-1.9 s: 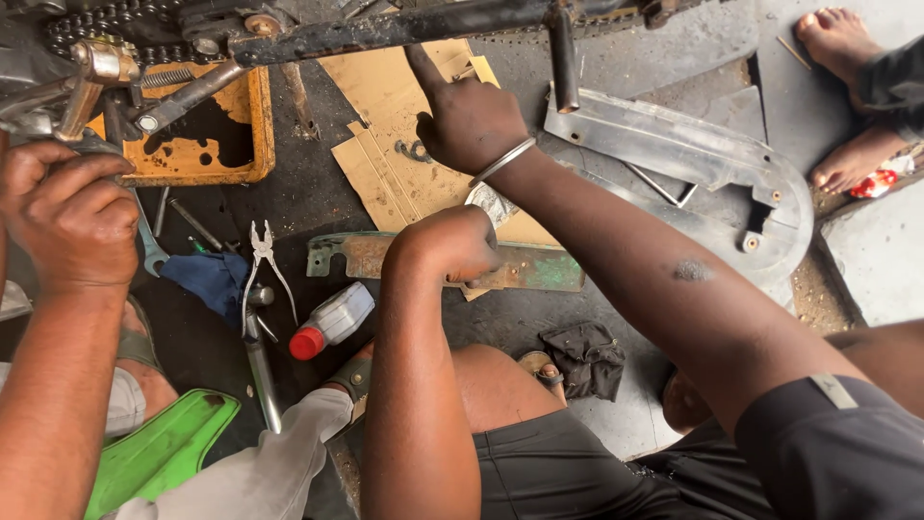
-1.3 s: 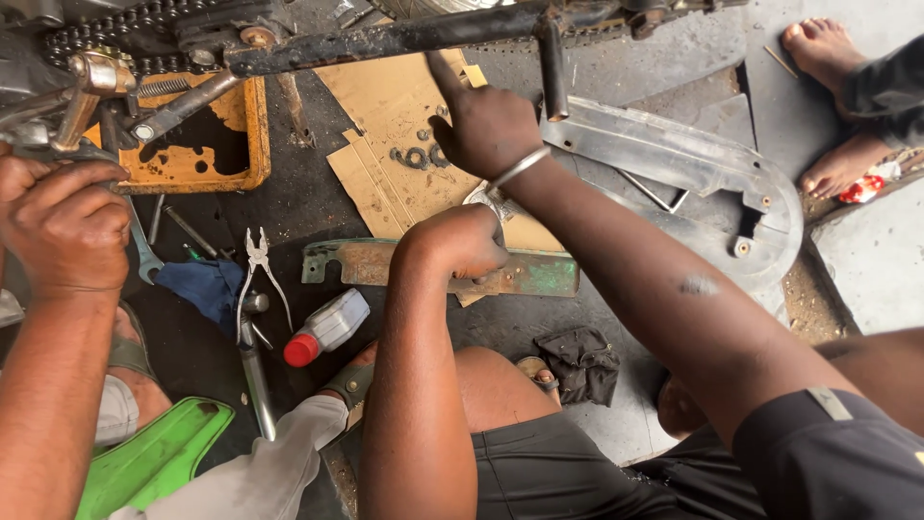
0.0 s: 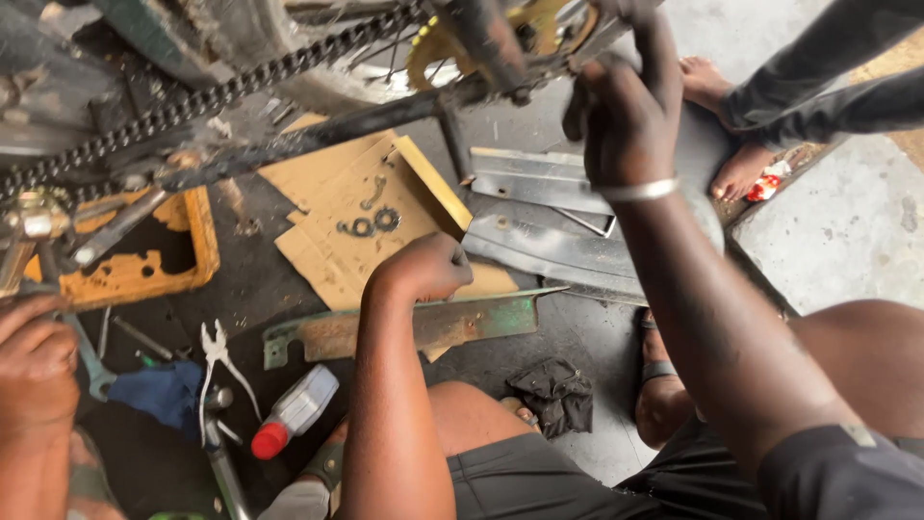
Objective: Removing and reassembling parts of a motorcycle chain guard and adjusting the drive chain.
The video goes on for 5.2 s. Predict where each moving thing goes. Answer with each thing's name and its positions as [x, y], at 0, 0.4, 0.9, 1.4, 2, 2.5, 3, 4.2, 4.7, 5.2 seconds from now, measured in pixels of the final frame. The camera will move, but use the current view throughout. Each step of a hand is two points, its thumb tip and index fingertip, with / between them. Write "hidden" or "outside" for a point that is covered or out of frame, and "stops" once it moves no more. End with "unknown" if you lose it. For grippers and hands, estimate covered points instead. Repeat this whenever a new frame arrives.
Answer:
crumpled foil packet: hidden [418, 276] [386, 284] stops
left hand: [59, 321]/[57, 316] outside/[25, 315] [85, 319]/[39, 317] [21, 332]/[23, 329] [15, 327]/[30, 328] [16, 324]/[39, 329] [1, 339]/[20, 330] [10, 357]/outside outside [122, 240]/[142, 243]
right hand: [575, 77]/[579, 35] [414, 200]/[413, 129] [419, 185]/[402, 122] [415, 180]/[400, 127] [391, 190]/[383, 110] [421, 193]/[413, 146] [519, 212]/[528, 206] [499, 60]/[524, 60] [471, 66]/[491, 64] [473, 61]/[480, 71]

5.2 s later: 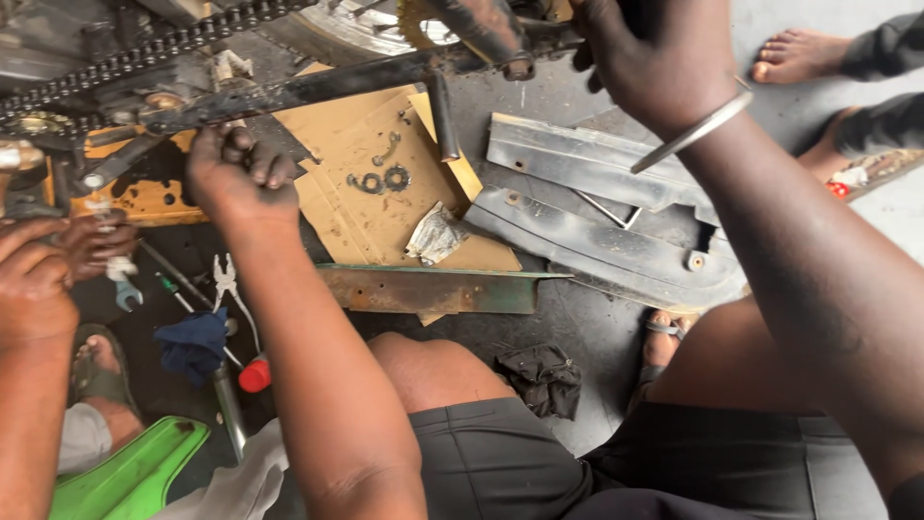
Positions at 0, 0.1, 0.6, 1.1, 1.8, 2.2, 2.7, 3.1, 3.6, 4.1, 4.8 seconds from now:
left hand: [163, 139]/[182, 146] [206, 120]/[223, 127] [214, 129]/[200, 135] [209, 128]/[200, 131] [194, 138]/[205, 134] [5, 218]/[14, 226] [18, 226]/[25, 236] outside [177, 115]/[150, 104] [157, 110]/[114, 110] [140, 132]/[134, 123]
right hand: [573, 4]/[578, 17] [578, 7]/[591, 10] [572, 22]/[603, 39] [581, 26]/[614, 41] [579, 21]/[604, 30] [613, 18]/[625, 14] [605, 13]/[613, 11] [603, 26]/[608, 9] [617, 35]/[623, 36] [604, 68]/[631, 58] [590, 94]/[613, 76]

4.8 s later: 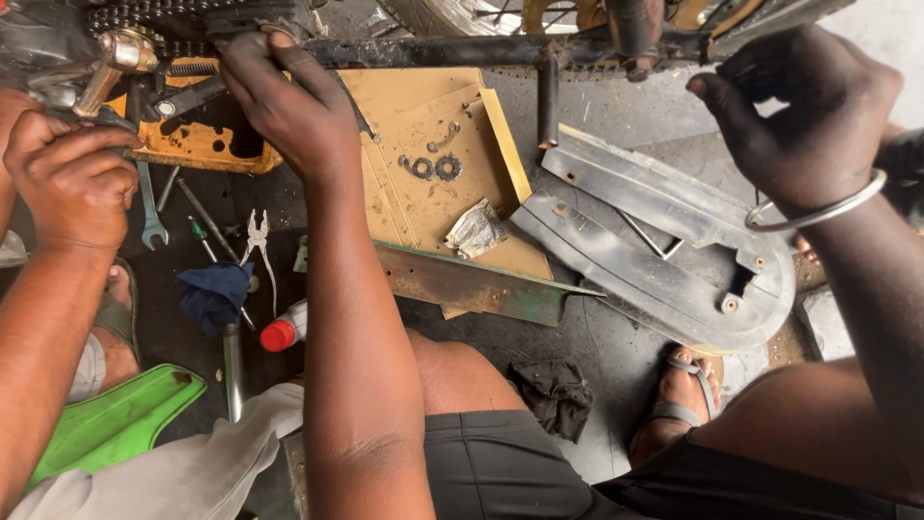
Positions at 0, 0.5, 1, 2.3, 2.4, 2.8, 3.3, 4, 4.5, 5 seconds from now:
rusty green metal strip: [440, 283] [440, 283] [440, 283] [440, 283] [440, 283] [440, 283] [463, 298] [446, 313] stops
crumpled foil packet: [475, 230] [475, 230] [475, 230] [475, 230] [475, 230] [475, 230] [475, 230] [503, 232] [520, 198] [520, 198]
left hand: [277, 46]/[271, 37] [241, 65]/[246, 56] [313, 132]/[315, 128] [427, 132]/[423, 127] [430, 131]/[429, 119] [430, 140]/[423, 138] [442, 215]/[435, 212] [421, 252]/[412, 250] [471, 235]/[462, 225] [440, 193]/[444, 177]
right hand: [715, 91]/[744, 76] [684, 98]/[717, 94] [646, 181]/[640, 163] unknown

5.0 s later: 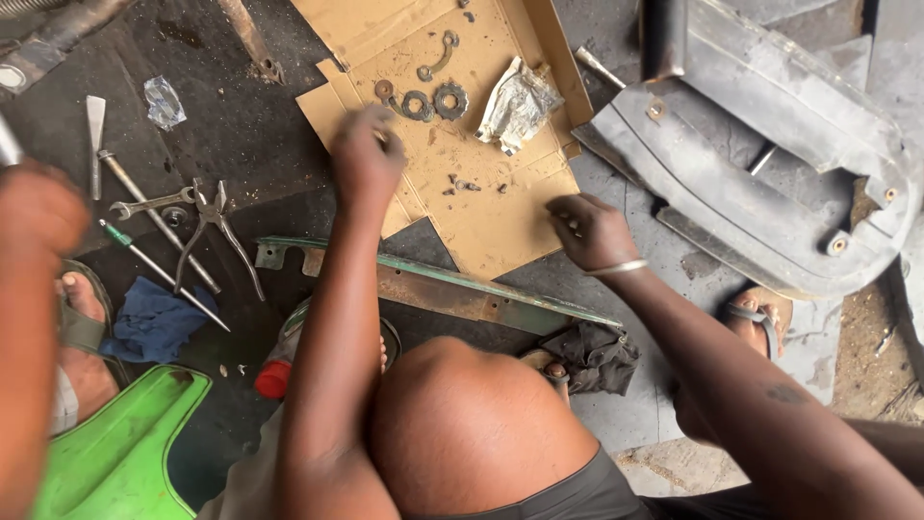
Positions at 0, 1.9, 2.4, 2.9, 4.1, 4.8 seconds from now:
grey U-shaped chain guard: [765, 152] hidden hidden outside outside outside

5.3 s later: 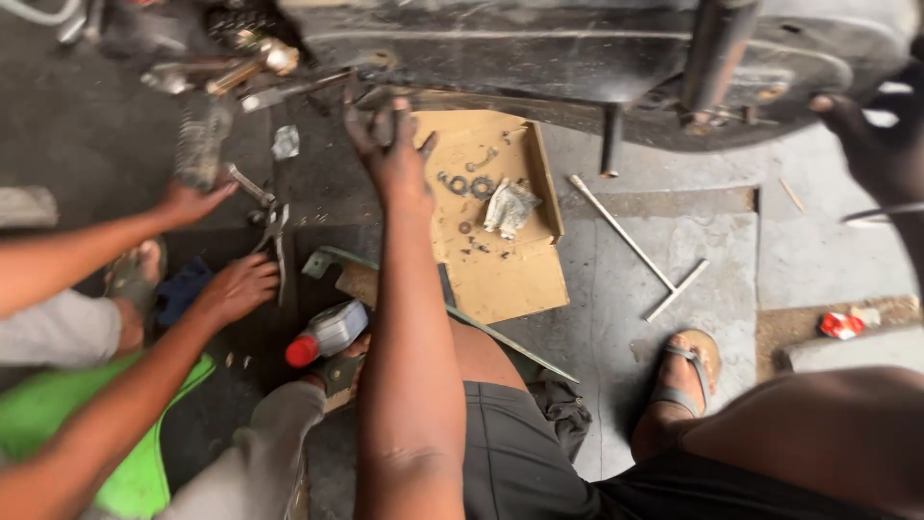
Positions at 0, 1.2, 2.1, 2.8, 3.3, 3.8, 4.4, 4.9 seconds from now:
grey U-shaped chain guard: [606, 65] [475, 31] [450, 85] stops
small metal bolt: hidden hidden hidden hidden hidden [519, 253] [597, 260] [733, 118]
left hand: [404, 107]/[348, 98] [239, 201]/[238, 184] [274, 230]/[271, 225] [507, 277]/[508, 260] [511, 274]/[516, 269] [508, 267]/[515, 262] [555, 277]/[558, 260] [569, 72]/[558, 30]

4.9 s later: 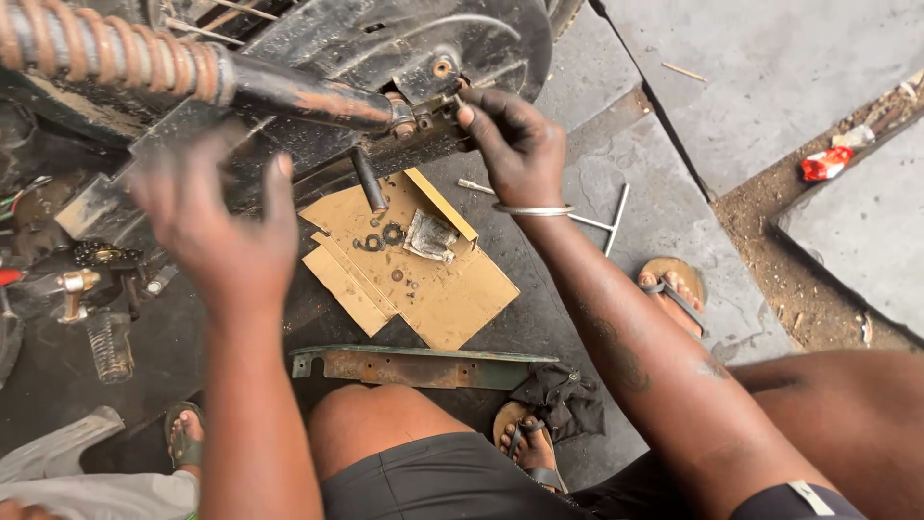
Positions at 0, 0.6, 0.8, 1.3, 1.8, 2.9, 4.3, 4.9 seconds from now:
small metal bolt: [452, 103] [441, 74] [447, 66] [443, 62] [450, 66] hidden hidden hidden
left hand: [279, 161]/[242, 143] [286, 126]/[240, 121] [273, 133]/[216, 104] [395, 174]/[392, 163] [396, 180]/[395, 173] [427, 181]/[422, 167] [410, 294]/[404, 285] [404, 257]/[386, 243]
right hand: [463, 113]/[464, 94] [447, 68]/[456, 65] [454, 61]/[461, 55] [445, 61]/[451, 68] [449, 67]/[464, 83] [473, 67]/[490, 82] [452, 62]/[436, 89] [444, 75]/[443, 102]

